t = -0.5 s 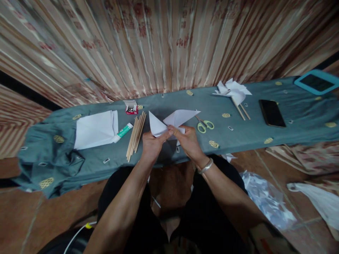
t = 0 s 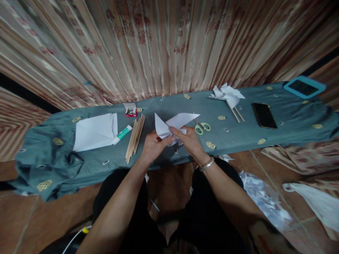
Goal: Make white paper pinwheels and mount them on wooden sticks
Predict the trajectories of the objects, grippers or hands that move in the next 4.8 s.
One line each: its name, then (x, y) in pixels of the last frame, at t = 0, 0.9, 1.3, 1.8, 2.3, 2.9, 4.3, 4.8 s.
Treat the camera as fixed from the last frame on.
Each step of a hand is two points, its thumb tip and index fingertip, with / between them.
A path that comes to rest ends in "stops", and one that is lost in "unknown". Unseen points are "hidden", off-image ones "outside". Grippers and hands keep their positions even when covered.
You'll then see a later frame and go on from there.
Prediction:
white paper pinwheel on wooden stick: (172, 128) (177, 125) (178, 124) (169, 115) (165, 107) (158, 102) (166, 104) (169, 104)
left hand: (176, 138)/(173, 134) (163, 143)/(163, 141) (162, 142)/(162, 140) (161, 136)/(158, 135) (163, 132)/(160, 130) (162, 128)/(159, 127) (169, 136)/(166, 133) (169, 136)/(166, 133)
right hand: (170, 128)/(171, 132) (178, 123)/(177, 124) (179, 121)/(177, 125) (197, 112)/(184, 117) (170, 131)/(171, 125) (155, 148)/(158, 151) (172, 124)/(173, 123) (173, 122)/(176, 124)

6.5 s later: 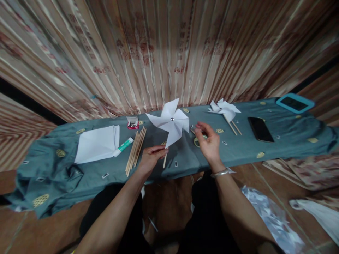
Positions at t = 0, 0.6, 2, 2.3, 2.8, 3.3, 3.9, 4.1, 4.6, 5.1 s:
white paper pinwheel on wooden stick: (172, 121) (173, 123) (170, 121) (170, 121) (174, 123) (175, 123) (174, 122) (176, 124) (182, 130) (188, 139)
left hand: (171, 150)/(168, 148) (172, 152)/(169, 148) (170, 150)/(168, 147) (171, 150)/(169, 147) (172, 152)/(170, 149) (172, 152)/(170, 148) (171, 152)/(170, 148) (172, 154)/(171, 150) (174, 158)/(172, 155) (174, 165)/(173, 163)
right hand: (194, 129)/(195, 125) (187, 133)/(187, 130) (179, 138)/(181, 135) (177, 140)/(178, 138) (182, 134)/(181, 134) (185, 133)/(183, 132) (191, 129)/(184, 132) (193, 127)/(188, 129) (198, 125)/(197, 126) (196, 127)/(195, 129)

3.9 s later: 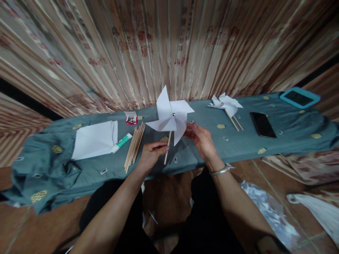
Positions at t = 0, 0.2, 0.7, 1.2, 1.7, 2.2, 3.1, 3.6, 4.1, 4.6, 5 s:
white paper pinwheel on wooden stick: (173, 116) (176, 119) (182, 125) (188, 134) (189, 141) (185, 144) (181, 122) (163, 112) (164, 108) (173, 113) (174, 114)
left hand: (171, 148)/(169, 144) (172, 150)/(170, 146) (174, 155)/(171, 151) (174, 162)/(173, 159) (171, 164)/(172, 161) (173, 163)/(174, 161) (171, 156)/(170, 154) (165, 145)/(163, 142) (165, 149)/(164, 145) (168, 152)/(166, 149) (167, 152)/(166, 149)
right hand: (191, 124)/(184, 127) (194, 122)/(188, 125) (199, 120)/(197, 121) (197, 122)/(196, 124) (200, 119)/(195, 130) (181, 129)/(182, 121) (161, 153)/(165, 138) (161, 153)/(164, 158) (159, 154)/(161, 160) (169, 135)/(171, 137) (173, 134)/(175, 134)

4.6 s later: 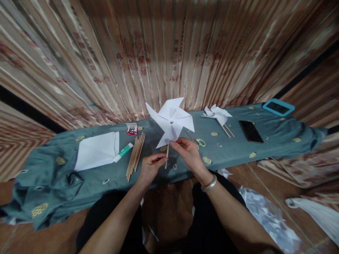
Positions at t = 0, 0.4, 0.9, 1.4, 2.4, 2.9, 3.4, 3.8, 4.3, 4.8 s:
white paper pinwheel on wooden stick: (172, 123) (172, 125) (175, 128) (180, 135) (171, 126) (169, 127) (170, 130) (175, 134) (179, 139) (184, 142)
left hand: (169, 159)/(166, 156) (168, 159)/(166, 157) (166, 162)/(166, 160) (168, 166)/(169, 164) (167, 159)/(165, 157) (165, 160)/(164, 158) (165, 163)/(163, 161) (166, 167)/(166, 166) (169, 172)/(169, 171) (174, 175)/(174, 174)
right hand: (169, 142)/(170, 145) (172, 142)/(174, 142) (185, 136)/(185, 136) (190, 132)/(190, 131) (170, 146)/(173, 153) (172, 146)/(175, 149) (181, 139)/(183, 141) (188, 134)/(189, 136) (193, 132)/(193, 132) (198, 131)/(205, 122)

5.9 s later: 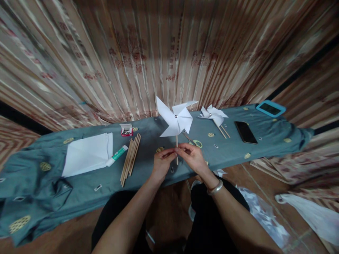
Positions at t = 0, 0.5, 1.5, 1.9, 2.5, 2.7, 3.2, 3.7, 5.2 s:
white paper pinwheel on wooden stick: (176, 119) (178, 121) (183, 123) (183, 124) (182, 125) (179, 123) (180, 125) (197, 111) (212, 109)
left hand: (179, 153)/(177, 150) (181, 155)/(178, 153) (182, 158)/(180, 155) (181, 159)/(179, 157) (181, 161)/(178, 158) (180, 159)/(177, 156) (181, 159)/(178, 156) (178, 159)/(176, 155) (173, 163)/(173, 161)
right hand: (174, 149)/(175, 149) (185, 137)/(182, 140) (185, 138)/(186, 142) (189, 138)/(190, 139) (190, 137)/(190, 139) (188, 138)/(188, 142) (176, 148)/(179, 150) (196, 132)/(196, 135) (218, 121)/(220, 121)

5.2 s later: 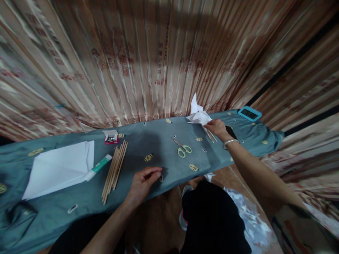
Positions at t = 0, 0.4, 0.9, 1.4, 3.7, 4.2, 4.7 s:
white paper pinwheel on wooden stick: (199, 115) (198, 119) (197, 120) (196, 123) stops
white paper sheet: (57, 169) (57, 169) (57, 169) (57, 169) (63, 170) (65, 171) (53, 177)
left hand: (162, 173)/(162, 170) (161, 173)/(162, 171) (160, 174)/(161, 171) (155, 180)/(159, 178) (160, 216)/(161, 208) unknown
right hand: (205, 126)/(207, 126) (202, 131)/(204, 131) (200, 131)/(202, 131) (180, 142)/(181, 141) (55, 196)/(65, 188) (67, 184)/(70, 184) (61, 170)/(71, 173)

